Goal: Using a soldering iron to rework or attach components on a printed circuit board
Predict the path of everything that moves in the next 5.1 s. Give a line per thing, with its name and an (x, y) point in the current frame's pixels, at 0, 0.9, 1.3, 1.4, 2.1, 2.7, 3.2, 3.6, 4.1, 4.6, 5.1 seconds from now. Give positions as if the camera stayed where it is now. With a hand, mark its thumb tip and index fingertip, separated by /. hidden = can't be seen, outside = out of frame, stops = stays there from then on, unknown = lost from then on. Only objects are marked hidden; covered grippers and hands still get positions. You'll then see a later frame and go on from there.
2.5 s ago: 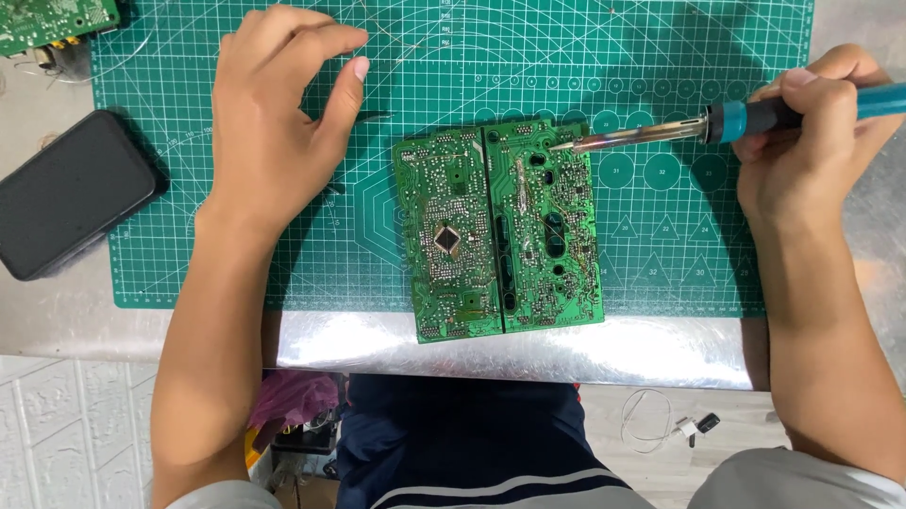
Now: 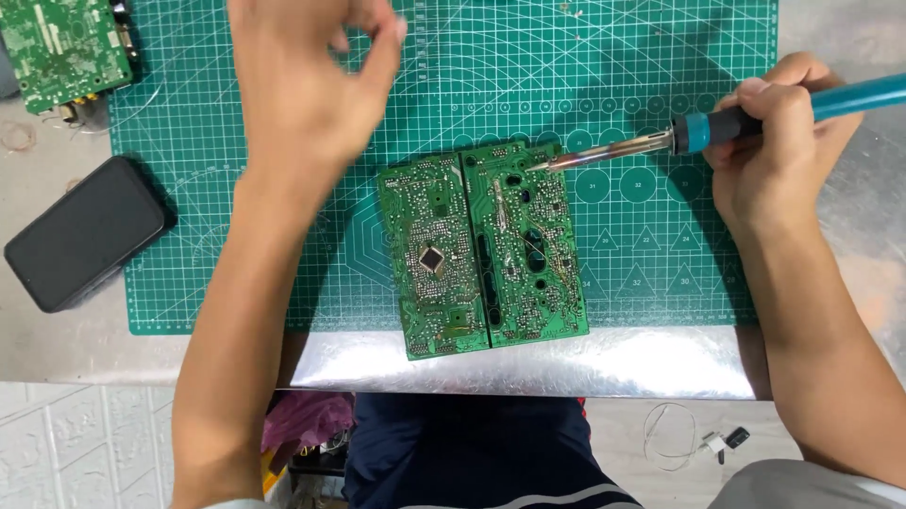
short piece of solder wire: hidden (450, 127) (492, 161) (498, 163) (504, 171) stops
left hand: (398, 42)/(398, 58) (430, 146)/(436, 138) (473, 168)/(473, 171) (478, 172)/(478, 171) (485, 175)/(480, 178) stops

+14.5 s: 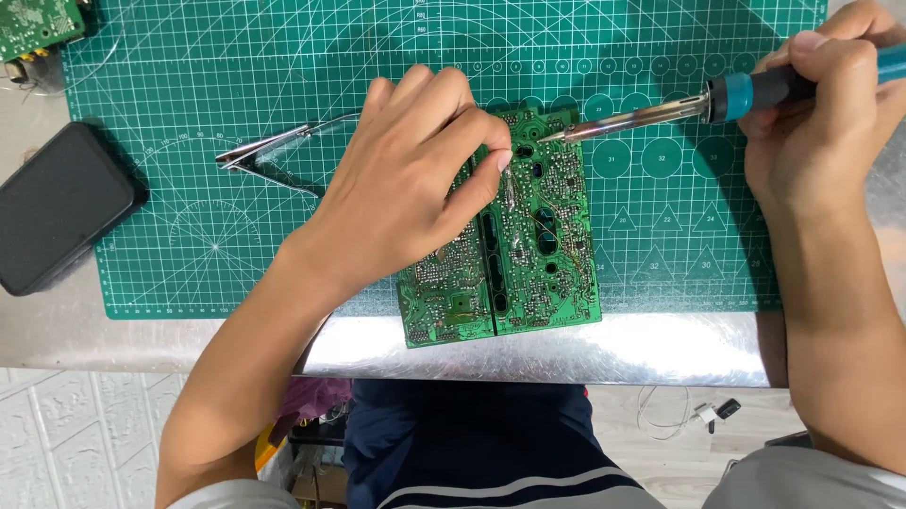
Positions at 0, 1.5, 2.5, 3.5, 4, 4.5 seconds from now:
left hand: (500, 152)/(492, 160) (492, 81)/(531, 115) (493, 74)/(524, 105) (492, 70)/(534, 102) stops
right hand: (807, 43)/(818, 66) (814, 47)/(809, 71) (811, 43)/(816, 71) (807, 44)/(802, 78) (806, 43)/(799, 79) (804, 43)/(808, 75)

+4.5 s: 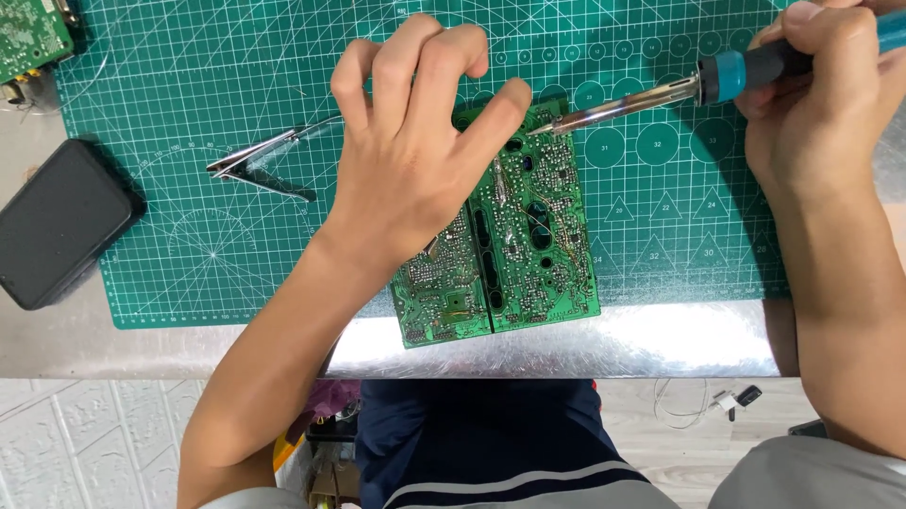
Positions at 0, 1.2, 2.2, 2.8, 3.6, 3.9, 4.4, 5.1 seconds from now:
teal-handled soldering iron: (719, 78) (725, 77) (722, 77) (806, 2) outside (799, 6) (788, 28) (732, 68)
green circuit board with yellow jacks: (25, 28) (25, 28) (25, 28) (25, 28) outside outside outside outside
left hand: (472, 62)/(510, 93) (466, 60)/(514, 94) (470, 62)/(517, 93) (372, 44)/(386, 60) (33, 91)/(16, 95) (86, 59)/(51, 46) outside/(58, 10) (439, 126)/(460, 137)
right hand: (802, 15)/(809, 48) (810, 15)/(807, 50) (812, 14)/(803, 44) outside outside/(847, 20) outside outside/(880, 18) outside/(832, 33)

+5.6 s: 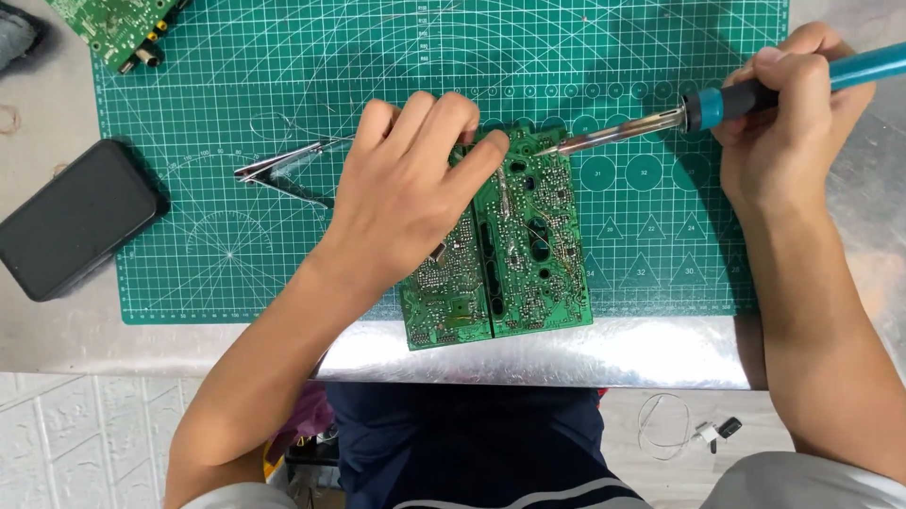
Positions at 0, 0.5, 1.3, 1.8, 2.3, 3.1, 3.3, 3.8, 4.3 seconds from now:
long curled solder wire: (287, 124) (287, 124) (287, 124) hidden hidden hidden hidden (393, 75) (393, 78)
left hand: (452, 120)/(488, 138) (453, 118)/(493, 135) (455, 121)/(495, 138) (392, 75)/(394, 76) (341, 64)/(340, 20) (460, 97)/(456, 103) (455, 114)/(464, 114) (502, 146)/(501, 148) (500, 152)/(479, 170)

